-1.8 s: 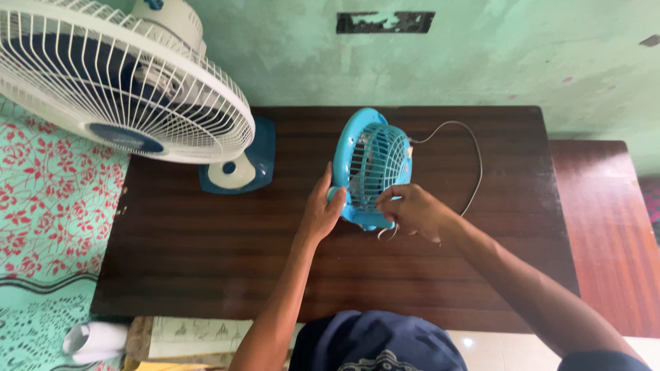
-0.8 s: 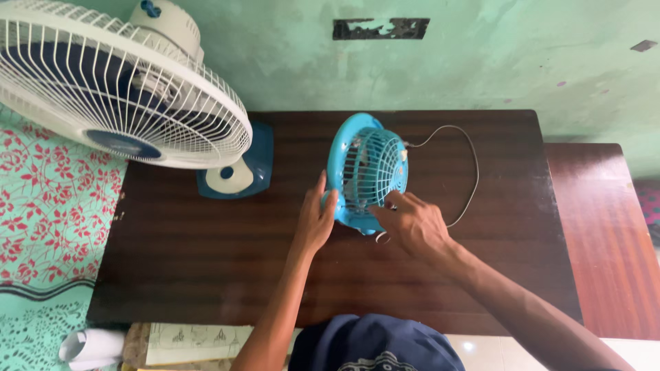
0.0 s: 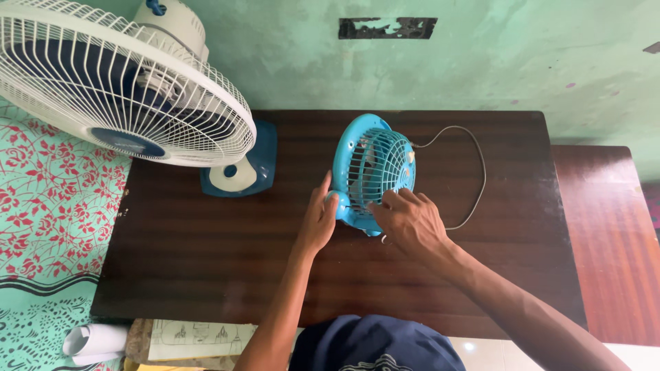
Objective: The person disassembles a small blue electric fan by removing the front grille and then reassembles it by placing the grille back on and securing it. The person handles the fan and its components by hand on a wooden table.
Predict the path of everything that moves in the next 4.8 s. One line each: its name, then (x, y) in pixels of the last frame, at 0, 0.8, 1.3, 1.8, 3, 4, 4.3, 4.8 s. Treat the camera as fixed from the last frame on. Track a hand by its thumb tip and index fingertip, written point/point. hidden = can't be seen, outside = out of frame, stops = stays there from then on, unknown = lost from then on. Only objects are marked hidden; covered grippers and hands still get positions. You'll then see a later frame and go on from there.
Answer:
small blue cartoon fan: (372, 173) (379, 175) (381, 175) (382, 177) (377, 168) (375, 166) (381, 164) (383, 165)
thin screwdriver: (366, 208) (373, 212) (376, 213) (388, 219) hidden (381, 187) stops
left hand: (335, 192)/(329, 172) (349, 201)/(337, 172) (353, 200)/(339, 171) (354, 202)/(342, 172) (347, 201)/(341, 170) (346, 194)/(340, 162) (352, 194)/(347, 161) (357, 197)/(354, 163)
right hand: (380, 224)/(373, 206) (387, 232)/(379, 213) (392, 238)/(385, 216) (391, 225)/(389, 215) (405, 212)/(396, 201) (400, 202)/(386, 183) (398, 209)/(383, 185) (398, 215)/(385, 188)

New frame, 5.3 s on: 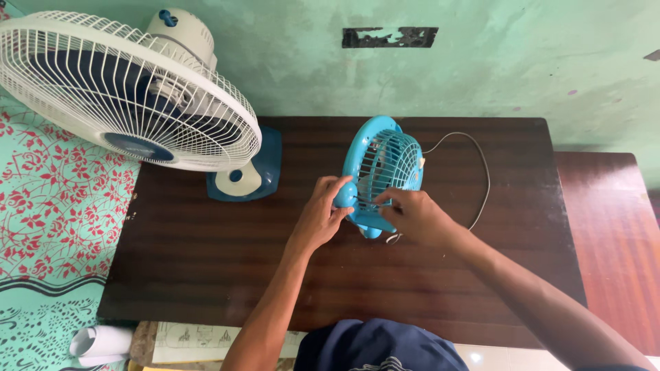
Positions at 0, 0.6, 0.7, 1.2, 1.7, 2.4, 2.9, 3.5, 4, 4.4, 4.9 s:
small blue cartoon fan: (381, 173) (376, 175) (375, 175) (379, 174) (382, 176) (383, 175) (381, 171) (367, 167) (363, 164) (372, 149) (368, 161)
thin screwdriver: (375, 202) (378, 204) (372, 199) (377, 205) (375, 204) (380, 202) (376, 196) (403, 189) (387, 198) (390, 169) (398, 128)
left hand: (354, 208)/(351, 176) (351, 211)/(349, 178) (350, 209)/(349, 175) (351, 210)/(351, 175) (357, 210)/(356, 176) (356, 207)/(357, 173) (355, 204)/(357, 170) (330, 195)/(330, 163) (340, 179)/(338, 147) (342, 166)/(319, 143) (354, 188)/(337, 169)
right hand: (385, 213)/(376, 204) (384, 212)/(383, 206) (383, 213)/(381, 204) (381, 212)/(378, 204) (381, 211)/(376, 202) (386, 209)/(384, 201) (384, 203)/(377, 202) (409, 194)/(409, 192) (369, 213)/(389, 183) (371, 178)/(376, 168) (387, 148)/(386, 146)

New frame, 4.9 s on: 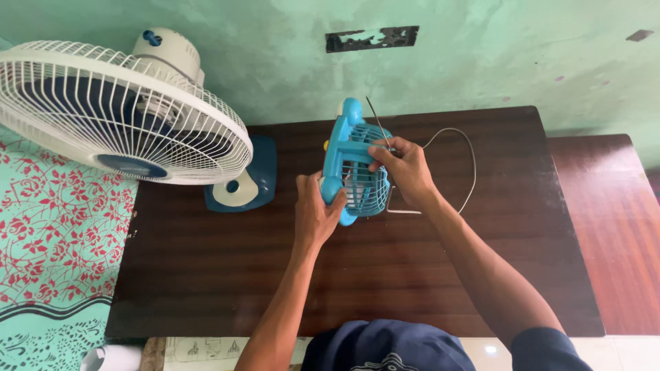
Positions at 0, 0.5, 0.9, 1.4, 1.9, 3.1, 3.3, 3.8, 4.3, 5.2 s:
thin screwdriver: (382, 130) (388, 147) (377, 187) (376, 187) (371, 185) (364, 192) (371, 193) (364, 187) (359, 187) (363, 195)
left hand: (344, 192)/(326, 174) (334, 168)/(323, 169) (327, 167)/(319, 168) (332, 169)/(322, 166) (339, 167)/(328, 164) (339, 169)/(327, 167) (336, 168)/(324, 166) (337, 170)/(326, 166) (334, 168)/(322, 168) (333, 172)/(322, 169)
right hand: (373, 151)/(372, 148) (399, 152)/(395, 148) (388, 194)/(384, 184) (388, 194)/(385, 186) (383, 194)/(377, 183) (373, 193)/(369, 187) (376, 196)/(376, 194) (373, 193)/(368, 195) (371, 199)/(362, 184) (369, 196)/(368, 191)

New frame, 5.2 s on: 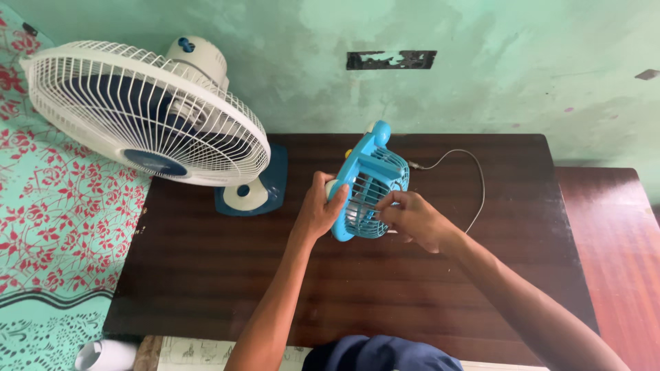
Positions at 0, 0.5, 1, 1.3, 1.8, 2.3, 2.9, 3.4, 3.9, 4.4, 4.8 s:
thin screwdriver: (375, 208) (366, 204) (367, 201) (372, 205) (366, 197) (368, 201) (365, 200) (378, 205) (372, 198) (368, 199) (375, 202)
left hand: (348, 184)/(337, 180) (344, 182)/(332, 178) (346, 182)/(341, 176) (345, 189)/(337, 171) (344, 207)/(337, 176) (344, 189)/(345, 178) (337, 184)/(341, 175) (344, 183)/(348, 172) stops

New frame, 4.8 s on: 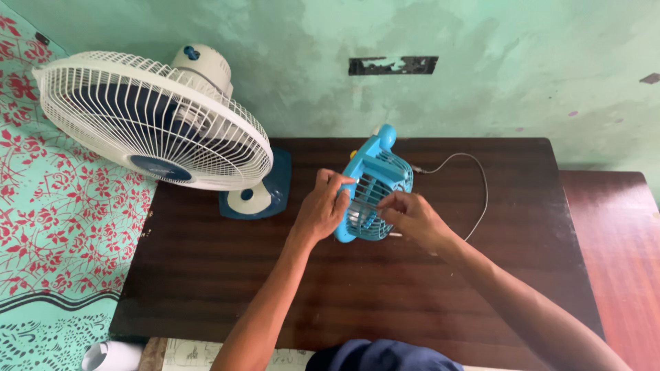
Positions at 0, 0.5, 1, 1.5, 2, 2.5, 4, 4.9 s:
small blue cartoon fan: (372, 188) (373, 186) (408, 197) (382, 210) (383, 225) (381, 221) (382, 200) (383, 197)
thin screwdriver: (376, 208) (380, 206) (462, 195) (445, 192) hidden hidden (445, 202) (394, 223)
left hand: (348, 191)/(350, 180) (349, 187)/(351, 174) (398, 218)/(383, 179) (421, 278)/(417, 227) (350, 204)/(328, 189) (346, 201)/(329, 189) (348, 207)/(334, 187) (348, 201)/(332, 175)
right hand: (383, 211)/(381, 209) (394, 213)/(389, 205) (451, 201)/(445, 215) (424, 205)/(437, 213) (423, 215)/(438, 217) (415, 187)/(423, 193) (423, 211)/(439, 217) (406, 230)/(400, 225)

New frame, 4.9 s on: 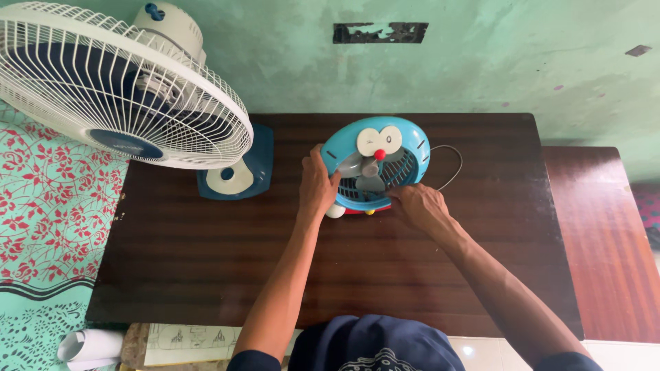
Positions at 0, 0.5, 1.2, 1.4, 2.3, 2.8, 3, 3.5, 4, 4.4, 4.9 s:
small blue cartoon fan: (374, 167) (382, 164) (376, 160) (372, 152) (357, 158) (356, 157) (355, 157) (366, 156) (367, 156) (368, 154) (366, 147)
thin screwdriver: (386, 194) (385, 195) (450, 152) (447, 143) (422, 138) (418, 139) (419, 137) (435, 142) (437, 144) (439, 141) (432, 164)
left hand: (338, 172)/(322, 144) (346, 169)/(325, 139) (340, 161)/(317, 138) (353, 174)/(327, 149) (368, 208)/(362, 188) (367, 207)/(359, 190) (367, 210)/(361, 188) (369, 211)/(363, 194) (369, 210)/(362, 195) (369, 206)/(370, 175) (359, 198)/(366, 169)
right hand: (397, 201)/(391, 196) (393, 204)/(386, 200) (408, 171)/(433, 163) (410, 162)/(431, 160) (394, 162)/(415, 156) (392, 159)/(412, 153) (392, 160)/(413, 155) (404, 164)/(426, 162) (403, 163)/(426, 161) (405, 162)/(428, 160) (432, 176)/(440, 176)

